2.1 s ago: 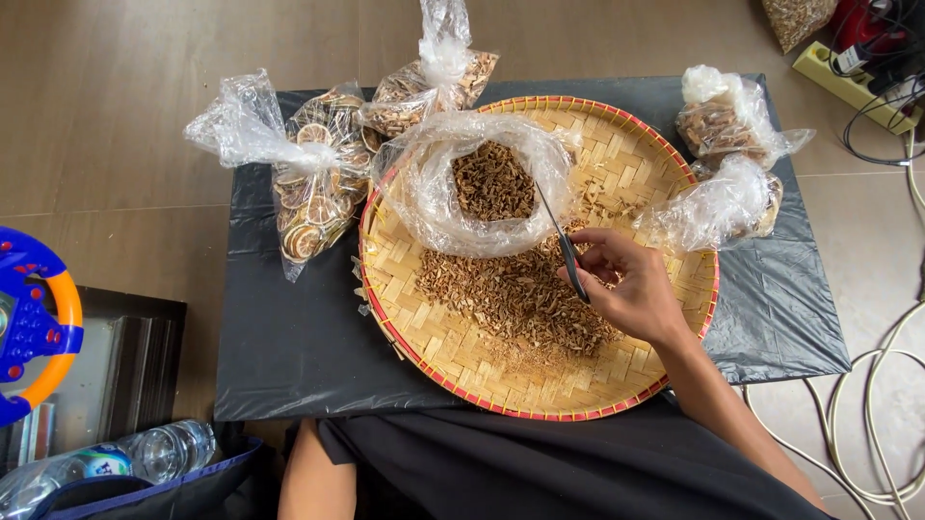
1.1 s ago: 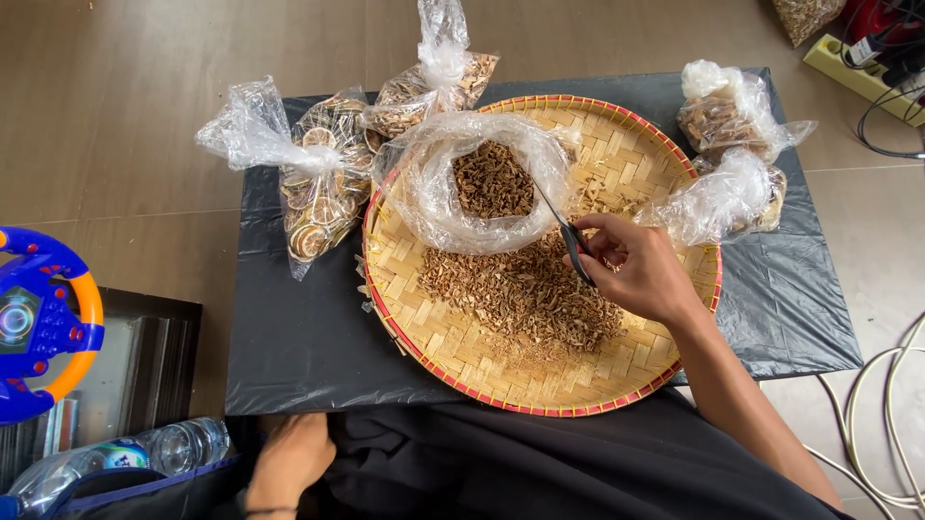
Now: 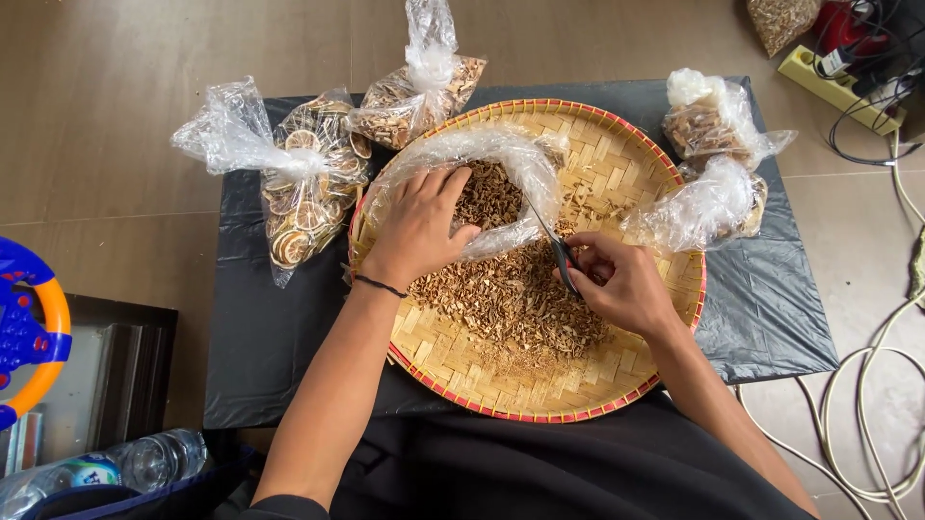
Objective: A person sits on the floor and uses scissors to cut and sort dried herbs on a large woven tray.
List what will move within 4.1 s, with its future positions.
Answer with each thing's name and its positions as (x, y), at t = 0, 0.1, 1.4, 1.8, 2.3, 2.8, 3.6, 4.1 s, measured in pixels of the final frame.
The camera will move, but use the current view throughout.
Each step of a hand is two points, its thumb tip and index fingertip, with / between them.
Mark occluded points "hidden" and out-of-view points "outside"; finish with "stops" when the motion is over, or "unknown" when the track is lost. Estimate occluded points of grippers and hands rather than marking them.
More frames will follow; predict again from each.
black-handled scissors: (558, 247) (558, 248) (542, 261) stops
open clear plastic bag of dark dried herbs: (474, 189) (474, 189) (474, 189) (474, 189) (474, 189) (458, 189) stops
left hand: (473, 227)/(466, 170) (474, 230)/(468, 174) (446, 207)/(458, 193) (446, 192)/(458, 180) (454, 204)/(455, 172) (428, 202)/(433, 171) (429, 223)/(449, 167) (432, 203)/(446, 179)
right hand: (571, 280)/(564, 251) (571, 279)/(563, 250) (561, 293)/(548, 259) stops

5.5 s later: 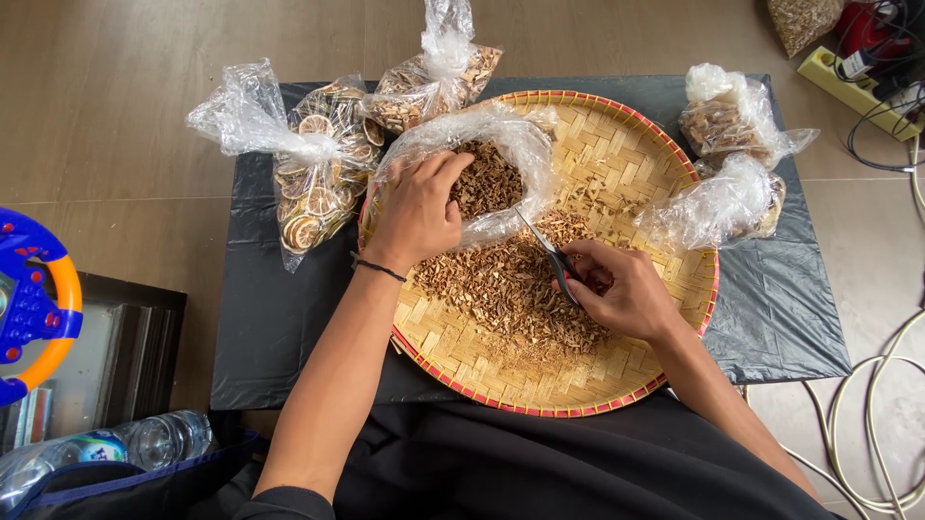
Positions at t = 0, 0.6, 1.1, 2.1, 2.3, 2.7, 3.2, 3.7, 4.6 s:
left hand: (448, 204)/(471, 158) (458, 204)/(478, 184) (455, 203)/(469, 183) (469, 201)/(473, 173) (461, 191)/(478, 163) (465, 196)/(487, 174) (459, 180)/(476, 171) (450, 173)/(472, 166) (470, 186)/(472, 191)

